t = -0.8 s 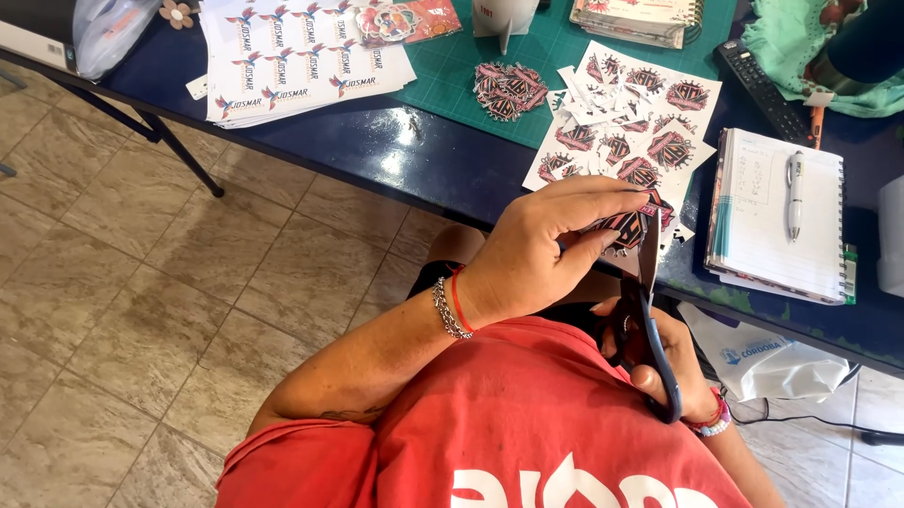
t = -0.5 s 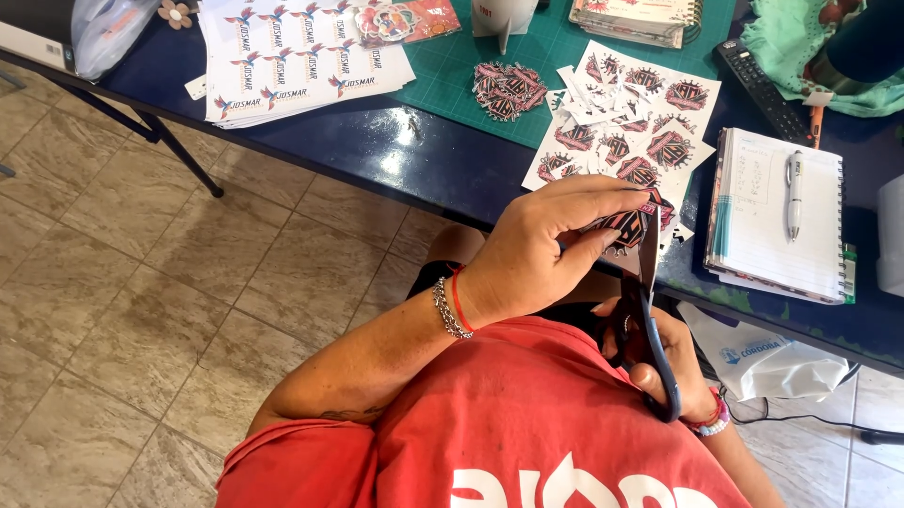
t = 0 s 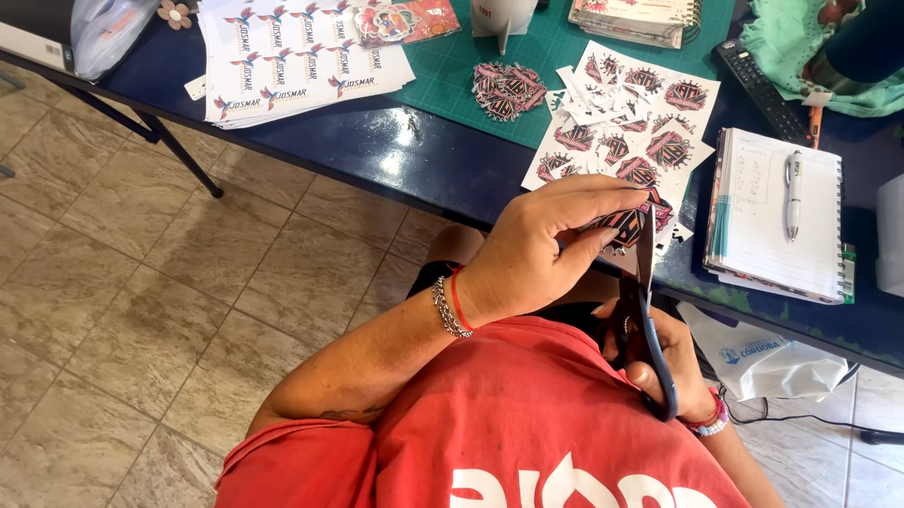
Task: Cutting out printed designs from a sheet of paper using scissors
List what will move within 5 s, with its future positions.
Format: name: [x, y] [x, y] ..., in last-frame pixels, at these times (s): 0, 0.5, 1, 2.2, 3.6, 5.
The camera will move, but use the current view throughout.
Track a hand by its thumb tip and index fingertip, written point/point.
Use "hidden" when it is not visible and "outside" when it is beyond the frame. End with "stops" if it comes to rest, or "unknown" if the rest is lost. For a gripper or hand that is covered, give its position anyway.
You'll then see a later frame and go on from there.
large dark-handled scissors: [643, 299] [639, 299] [638, 299] [771, 267] [638, 285] [654, 280]
pink and black printed paper cutout: [627, 224] [626, 223] [625, 223] [620, 253] [598, 208] [583, 202]
left hand: [612, 227]/[641, 197] [611, 224]/[642, 197] [610, 223]/[643, 194] [629, 239]/[618, 215] [608, 211]/[617, 166] [591, 204]/[583, 175]
right hand: [637, 372]/[599, 318] [636, 375]/[598, 322] [638, 375]/[599, 322] [651, 268]/[695, 243] [648, 356]/[602, 306] [630, 350]/[610, 279]

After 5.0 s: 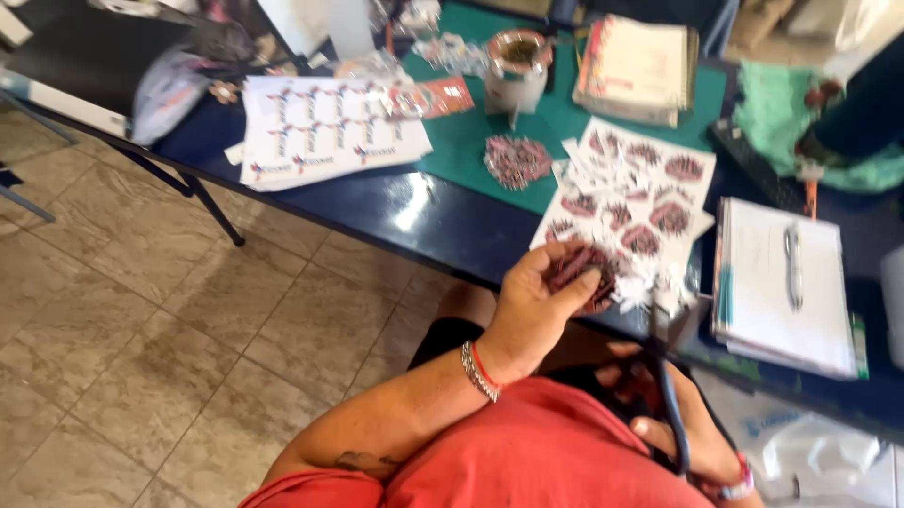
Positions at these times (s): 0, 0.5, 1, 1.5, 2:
large dark-handled scissors: [658, 353] [739, 315] [704, 271] [618, 333] [612, 329]
pink and black printed paper cutout: [586, 275] [607, 323] [571, 279] [585, 299] [577, 301]
left hand: [594, 278]/[586, 250] [610, 312]/[599, 294] [574, 266]/[567, 247] [590, 286]/[580, 274] [587, 291]/[577, 277]
right hand: [637, 425]/[616, 348] [641, 337]/[679, 304] [640, 305]/[681, 265] [605, 398]/[581, 364] [596, 392]/[577, 367]

